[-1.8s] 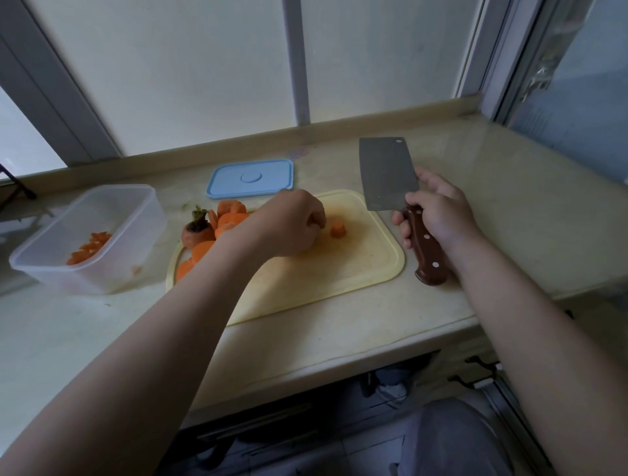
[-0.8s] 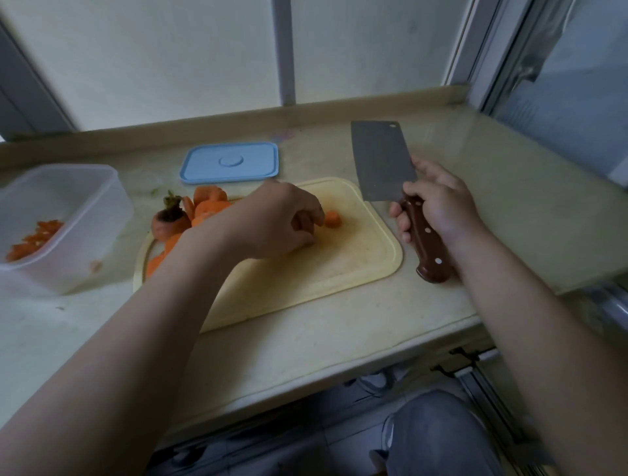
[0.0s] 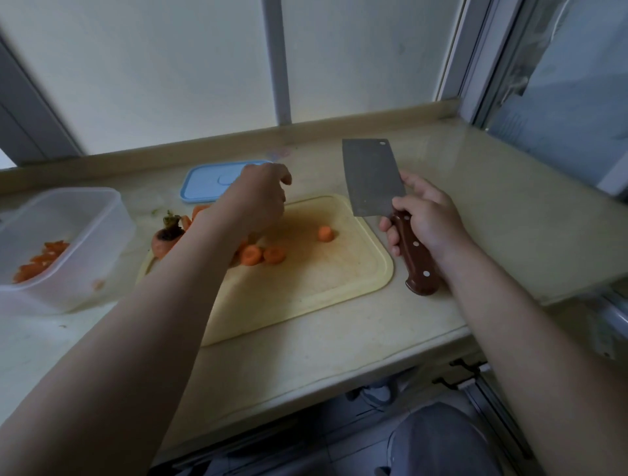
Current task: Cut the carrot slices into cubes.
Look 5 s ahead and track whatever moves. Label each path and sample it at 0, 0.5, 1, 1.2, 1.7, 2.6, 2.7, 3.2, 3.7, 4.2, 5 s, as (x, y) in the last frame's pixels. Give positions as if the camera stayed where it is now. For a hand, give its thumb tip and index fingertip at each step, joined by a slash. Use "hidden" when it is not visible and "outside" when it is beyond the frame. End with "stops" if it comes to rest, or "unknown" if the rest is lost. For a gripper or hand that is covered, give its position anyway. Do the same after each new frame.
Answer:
cleaver with brown wooden handle: (383, 196) (383, 196) (383, 196) (383, 196) (372, 225) (370, 229) (370, 229) (363, 236) (360, 220) (360, 225) (353, 236)
left hand: (274, 190)/(289, 179) (253, 193)/(266, 166) (305, 217)/(317, 203) (317, 239)/(323, 230) (321, 233)/(326, 229) (305, 234)/(310, 217) (306, 234)/(312, 216) (307, 237)/(318, 217) (307, 235)/(316, 216) (307, 235)/(315, 215) (303, 229)/(311, 210)
right hand: (393, 204)/(391, 170) (394, 203)/(394, 169) (395, 203)/(394, 170) (395, 203)/(394, 170) (384, 223)/(351, 173) (379, 228)/(346, 172) (379, 229)/(345, 172) (370, 236)/(338, 184) (373, 222)/(344, 160) (374, 221)/(346, 162) (364, 238)/(334, 189)

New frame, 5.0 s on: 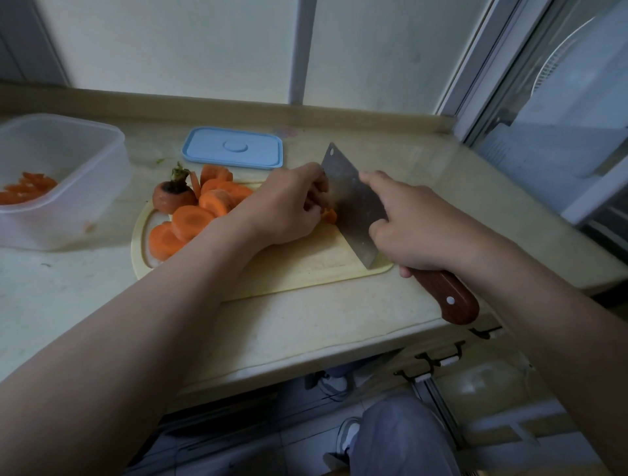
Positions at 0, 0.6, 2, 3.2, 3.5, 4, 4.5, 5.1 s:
cleaver with brown wooden handle: (368, 218) (390, 205) (396, 204) (387, 204) (401, 214) (401, 213) (387, 217) (370, 197)
left hand: (316, 206)/(326, 188) (318, 209)/(325, 190) (309, 189)/(313, 169) (323, 219)/(328, 187) (326, 218)/(340, 195) (331, 217)/(339, 187) (333, 220)/(340, 190) (331, 222)/(336, 202)
right hand: (380, 221)/(356, 170) (407, 206)/(385, 154) (410, 212)/(400, 177) (405, 204)/(380, 158) (421, 214)/(397, 168) (421, 214)/(398, 165) (405, 220)/(389, 166) (383, 201)/(379, 150)

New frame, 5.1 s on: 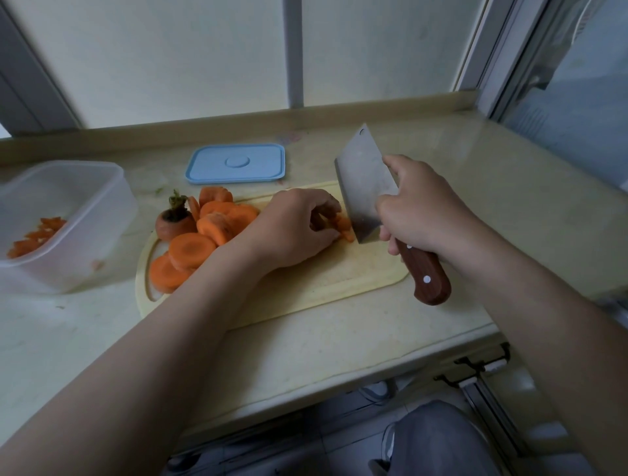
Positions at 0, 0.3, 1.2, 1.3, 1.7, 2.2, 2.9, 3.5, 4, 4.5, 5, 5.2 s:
cleaver with brown wooden handle: (376, 199) (398, 201) (389, 213) (382, 211) (382, 207) (393, 211) (364, 227) (333, 224) (341, 220) (413, 216) (391, 245) (387, 246)
small carrot slice: (342, 226) (340, 227) (339, 226) (339, 226) (337, 225) (338, 225) (335, 227) (332, 226) (330, 227) (336, 225) (338, 225) (343, 225)
left hand: (336, 231)/(340, 209) (349, 237)/(359, 215) (325, 230)/(332, 206) (329, 231)/(333, 207) (340, 232)/(331, 205) (340, 233)/(334, 196) (322, 224)/(324, 210) (308, 215)/(318, 196) (318, 226)/(320, 197) (322, 230)/(327, 197) (329, 226)/(330, 199) (329, 225)/(333, 200)
right hand: (389, 202)/(381, 146) (421, 206)/(401, 150) (403, 214)/(393, 157) (397, 213)/(386, 156) (401, 209)/(382, 155) (418, 211)/(391, 149) (384, 222)/(361, 157) (358, 234)/(332, 181) (362, 229)/(343, 156) (433, 220)/(416, 169) (404, 250)/(389, 196) (399, 250)/(387, 198)

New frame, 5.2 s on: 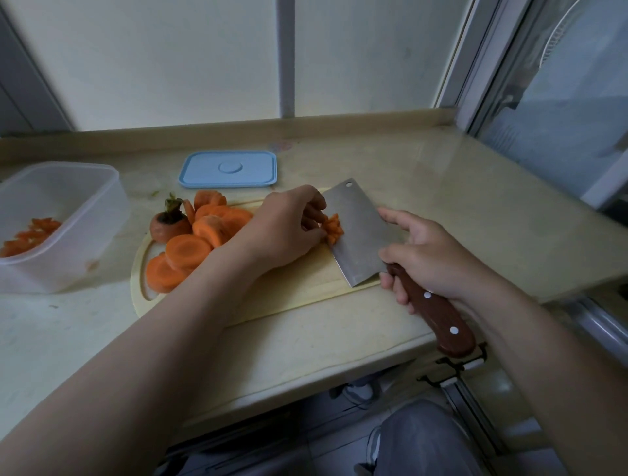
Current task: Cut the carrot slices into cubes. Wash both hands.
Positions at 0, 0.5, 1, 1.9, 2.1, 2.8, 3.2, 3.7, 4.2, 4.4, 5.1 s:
cleaver with brown wooden handle: (374, 248) (368, 234) (166, 211) (311, 216) (351, 237) (359, 244) (354, 245) (354, 245) hidden hidden hidden
small carrot slice: (333, 229) (328, 204) (126, 170) hidden hidden hidden hidden hidden hidden hidden hidden
left hand: (320, 229)/(323, 206) (297, 192)/(311, 165) (179, 170)/(121, 105) (107, 162)/(104, 132) (216, 175)/(214, 145) (266, 203)/(265, 168) (247, 199)/(241, 156) outside outside unknown
right hand: (384, 252)/(374, 205) (379, 237)/(367, 195) (188, 209)/(181, 159) (337, 216)/(326, 224) (372, 236)/(356, 240) (370, 229)/(383, 235) (364, 209)/(372, 208) (49, 166)/(50, 194) outside unknown

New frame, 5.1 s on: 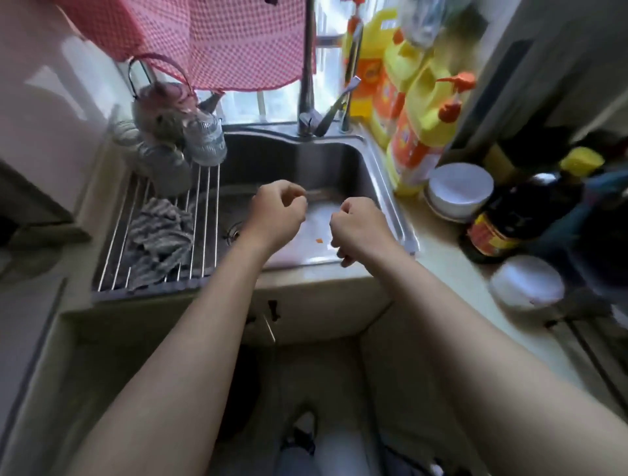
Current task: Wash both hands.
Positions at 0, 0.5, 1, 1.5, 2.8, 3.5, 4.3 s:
left hand: (303, 201)/(310, 198) (284, 129)/(290, 127) (285, 105)/(291, 102) (284, 112)/(291, 109) (268, 138)/(290, 141) (283, 124)/(280, 135) (279, 163)/(281, 171)
right hand: (344, 222)/(335, 230) (343, 115)/(348, 105) (358, 92)/(352, 91) (338, 138)/(331, 144) (267, 129)/(273, 142) (355, 101)/(347, 108) (314, 191)/(308, 197)

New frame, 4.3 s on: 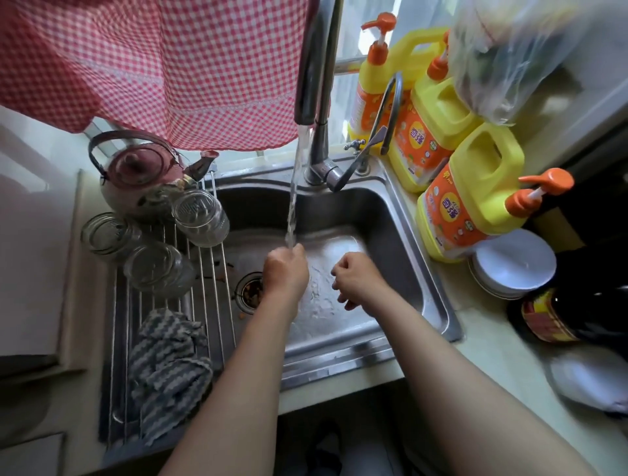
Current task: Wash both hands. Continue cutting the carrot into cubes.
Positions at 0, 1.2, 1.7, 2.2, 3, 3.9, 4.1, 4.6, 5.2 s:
left hand: (298, 247)/(303, 260) (302, 282)/(295, 289) (343, 293)/(346, 287) outside outside outside outside outside outside
right hand: (340, 271)/(334, 278) (315, 297)/(325, 301) (352, 302)/(361, 274) outside outside outside outside outside outside

